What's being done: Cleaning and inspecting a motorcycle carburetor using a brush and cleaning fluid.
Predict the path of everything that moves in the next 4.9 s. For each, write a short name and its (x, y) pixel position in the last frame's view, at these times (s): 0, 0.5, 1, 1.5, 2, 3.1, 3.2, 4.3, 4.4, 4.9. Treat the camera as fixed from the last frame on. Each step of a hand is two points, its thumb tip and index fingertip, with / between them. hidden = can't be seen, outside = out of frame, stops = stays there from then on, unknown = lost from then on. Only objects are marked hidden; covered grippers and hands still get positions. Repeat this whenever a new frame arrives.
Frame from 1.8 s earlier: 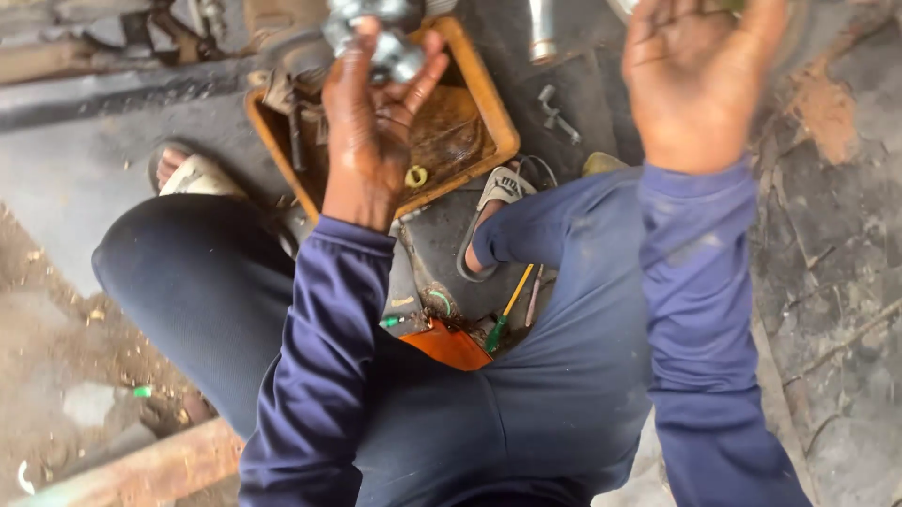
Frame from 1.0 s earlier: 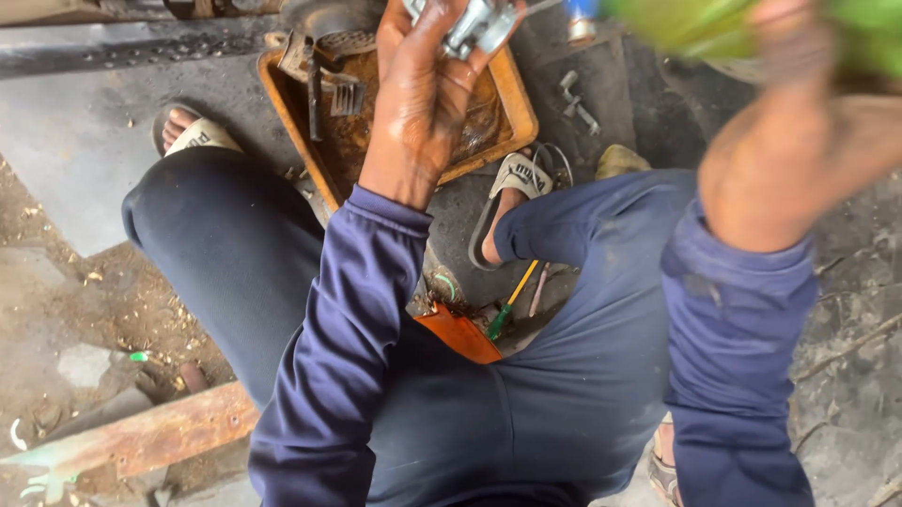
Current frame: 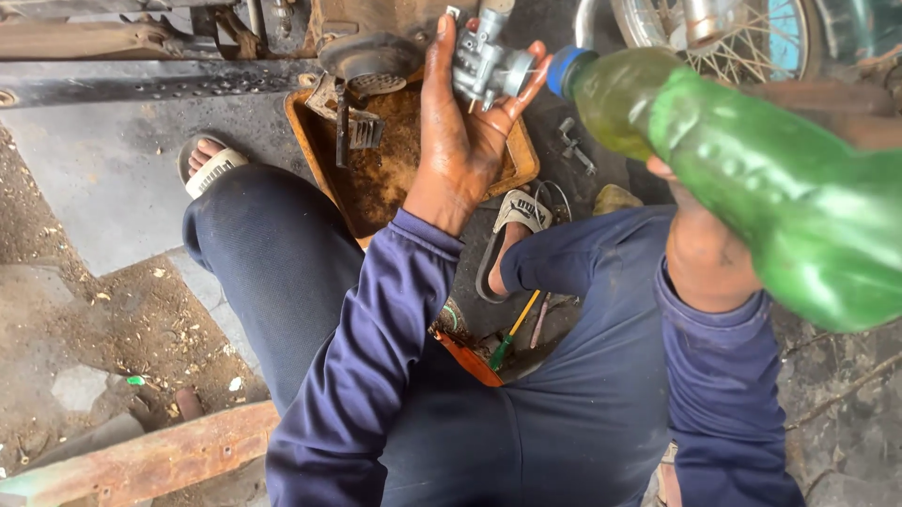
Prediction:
silver metal carburetor: (486, 62) (490, 62) (504, 76) (493, 78) (466, 83) (437, 77) (436, 81) (441, 76) stops
green plastic bottle with blue cap: (747, 162) (765, 64) (750, 79) (731, 73) (710, 11) (708, 98) (702, 111) (671, 113) (671, 108) (665, 113)
left hand: (443, 28)/(479, 28) (523, 91)/(478, 30) (508, 111)/(498, 64) (503, 112)/(485, 57) (436, 63)/(466, 57) (392, 81)/(466, 72) (389, 82)/(464, 77) (393, 84)/(462, 86) (393, 84)/(463, 85) (393, 90)/(470, 83)
right hand: (677, 163)/(810, 131) (756, 102)/(873, 69) (718, 100)/(832, 53) (684, 98)/(815, 49) (760, 16)/outside (693, 122)/(781, 70) (683, 132)/(768, 74) (623, 131)/(710, 73) (623, 135)/(712, 74) (605, 131)/(713, 72)

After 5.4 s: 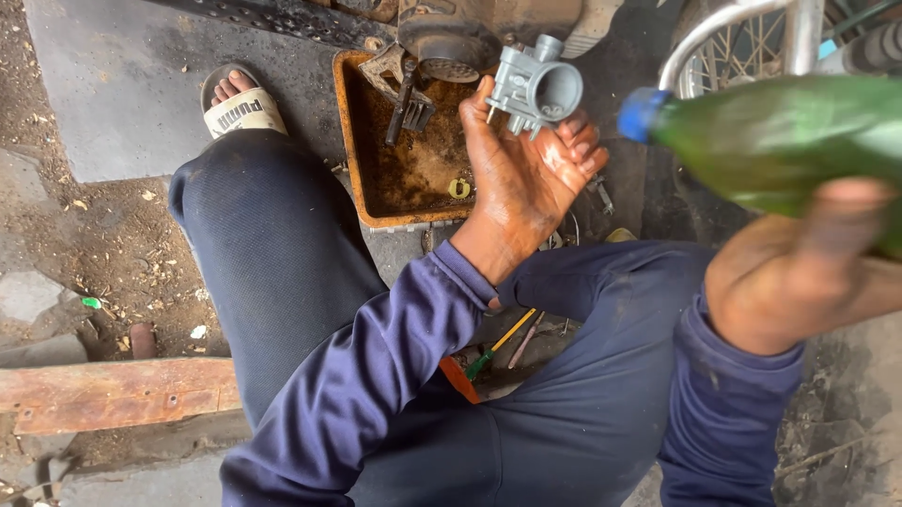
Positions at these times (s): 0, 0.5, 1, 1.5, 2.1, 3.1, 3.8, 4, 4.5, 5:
silver metal carburetor: (534, 86) (533, 82) (533, 82) (531, 81) (530, 86) (526, 90) (526, 99) stops
green plastic bottle with blue cap: (803, 144) (782, 192) (760, 201) (759, 196) (742, 188) (730, 162) (783, 102) (753, 159) (722, 174) (721, 171)
left hand: (484, 79)/(553, 108) (478, 79)/(547, 104) (474, 78)/(551, 108) (468, 82)/(546, 106) (471, 88)/(555, 120) (468, 94)/(560, 115) (473, 97)/(553, 108) (472, 107)/(555, 116) (474, 115)/(567, 112) (475, 119)/(572, 110)
right hand: (838, 194)/(895, 144) (716, 206)/(855, 167) (695, 198)/(870, 184) (691, 196)/(854, 170) (673, 185)/(838, 161) (668, 170)/(822, 140) (714, 164)/(865, 121) (698, 180)/(840, 139) (647, 175)/(864, 141) (648, 170)/(837, 127)

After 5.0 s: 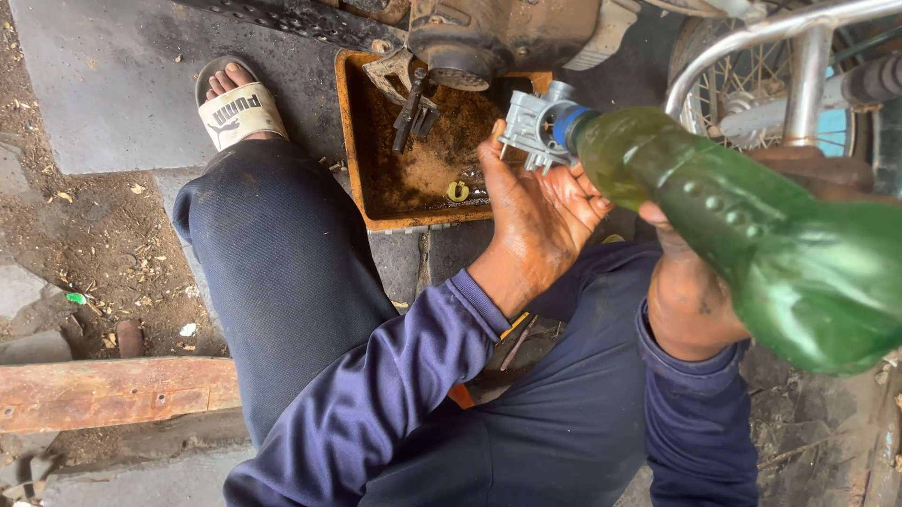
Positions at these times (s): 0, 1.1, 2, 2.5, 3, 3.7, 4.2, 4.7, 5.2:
silver metal carburetor: (537, 125) (573, 116) hidden hidden (634, 197) (634, 218) (621, 214) (610, 206) (608, 208)
green plastic bottle with blue cap: (733, 218) (792, 189) (846, 478) (801, 434) (747, 381) (759, 425) (741, 403) (730, 404) (729, 409)
left hand: (481, 133)/(582, 134) (515, 117)/(612, 141) (801, 436)/(810, 432) (817, 412)/(837, 424) (625, 164)/(671, 197) (622, 186)/(671, 220) (598, 181)/(641, 234) (585, 179)/(662, 222) (577, 182)/(666, 222)
right hand: (659, 208)/(852, 190) (734, 187)/(898, 192) outside/(834, 469) (734, 327)/(741, 342) (704, 354)/(773, 408) (725, 381)/(831, 449) (696, 353)/(766, 395) (687, 339)/(735, 348) (688, 335)/(752, 356)

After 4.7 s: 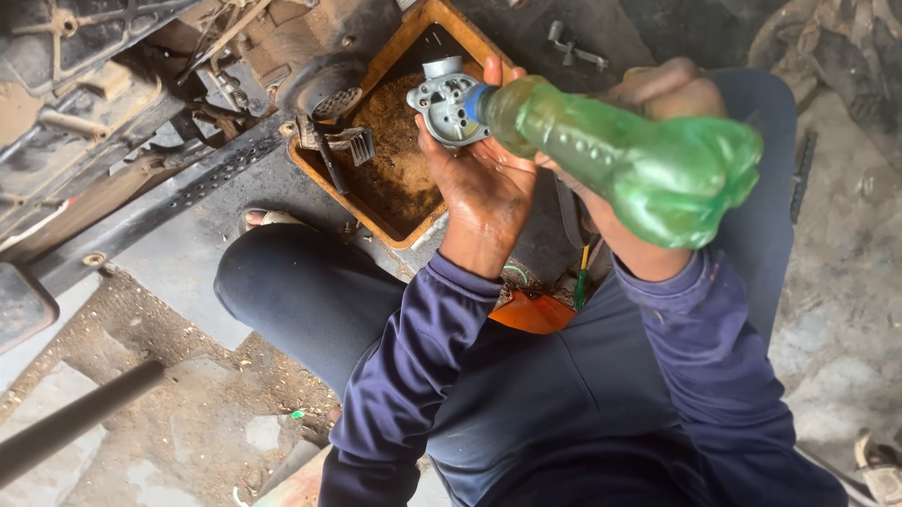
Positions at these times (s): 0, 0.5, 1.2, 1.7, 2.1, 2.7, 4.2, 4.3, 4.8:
silver metal carburetor: (450, 104) (448, 109) (444, 113) (376, 58) (406, 78) (396, 84) (392, 83) (392, 82) (374, 61)
green plastic bottle with blue cap: (620, 152) (610, 162) (608, 157) outside outside (668, 42) (613, 71) (616, 66) outside
left hand: (415, 112)/(494, 65) (415, 119)/(489, 66) (409, 128)/(466, 74) (402, 60)/(348, 59) (439, 94)/(362, 46) (418, 110)/(360, 61) (419, 109)/(357, 60) (416, 110)/(357, 61) (362, 91)/(346, 39)
right hand: (534, 147)/(565, 114) (524, 147)/(569, 110) (555, 130)/(597, 114) (737, 18)/outside (733, 17)/outside (590, 76)/(736, 16) (538, 94)/(639, 33) (541, 93)/(635, 34) outside

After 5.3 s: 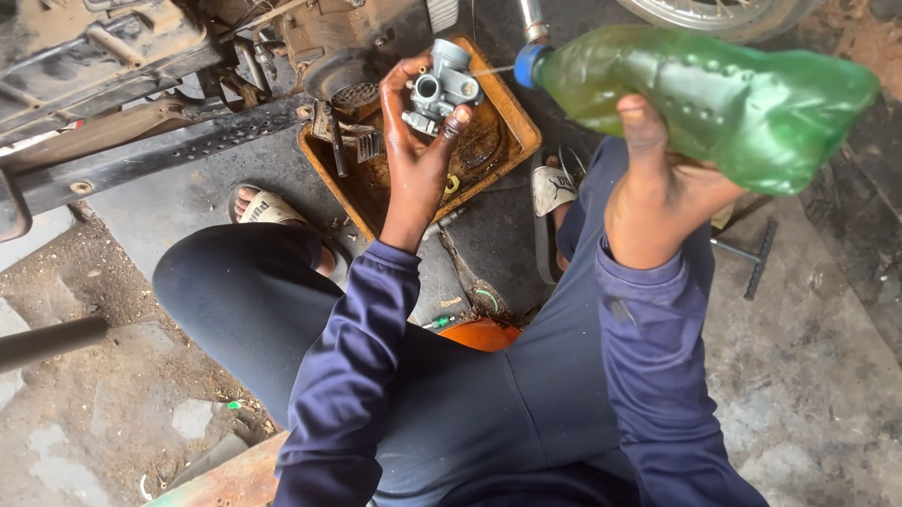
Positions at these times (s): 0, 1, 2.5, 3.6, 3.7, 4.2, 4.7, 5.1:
silver metal carburetor: (441, 90) (447, 92) (438, 112) (423, 105) (423, 105) (428, 110) (440, 113) (457, 120)
green plastic bottle with blue cap: (698, 101) (689, 114) (588, 2) (524, 3) (525, 5) (505, 7) (491, 13) (501, 11)
left hand: (471, 110)/(423, 63) (470, 114)/(429, 67) (458, 123)/(424, 86) (449, 118)/(404, 91) (450, 118)/(404, 90) (448, 120)/(404, 93) (458, 129)/(418, 90) (472, 141)/(432, 73)
right hand: (639, 105)/(780, 85) (618, 125)/(750, 99) (553, 39)/outside outside (535, 17)/outside (548, 13)/outside outside outside

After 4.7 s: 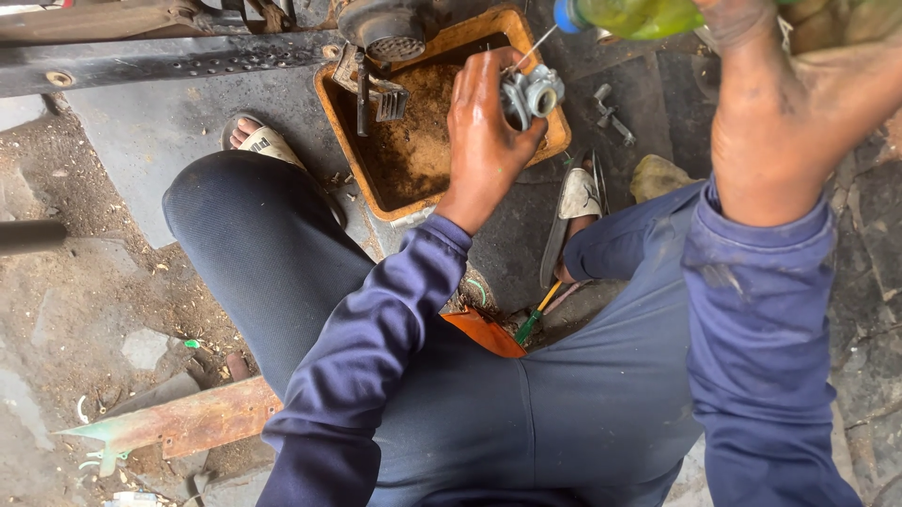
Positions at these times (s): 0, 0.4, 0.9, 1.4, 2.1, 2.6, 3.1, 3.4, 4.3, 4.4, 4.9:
silver metal carburetor: (528, 96) (549, 109) (547, 113) (547, 111) (553, 109) (552, 107) (502, 84) stops
green plastic bottle with blue cap: (676, 14) (708, 18) (719, 26) (734, 29) (719, 32) (718, 34) hidden hidden (708, 33) (709, 41) (746, 74)
left hand: (538, 118)/(518, 64) (550, 135)/(548, 52) (553, 141)/(545, 50) (563, 142)/(549, 49) (563, 142)/(556, 49) (568, 135)/(556, 49) (507, 78)/(504, 70) (472, 68)/(492, 60) (440, 70)/(515, 71) (444, 68)/(518, 70) (445, 68)/(522, 69)
right hand: (716, 8)/outside (765, 16)/outside (764, 28)/outside (789, 25)/outside (760, 40)/outside (762, 38)/outside (863, 51)/(855, 65) (812, 5)/(818, 24) (805, 45)/(797, 9) (783, 38)/(775, 24) (705, 66)/(762, 28)

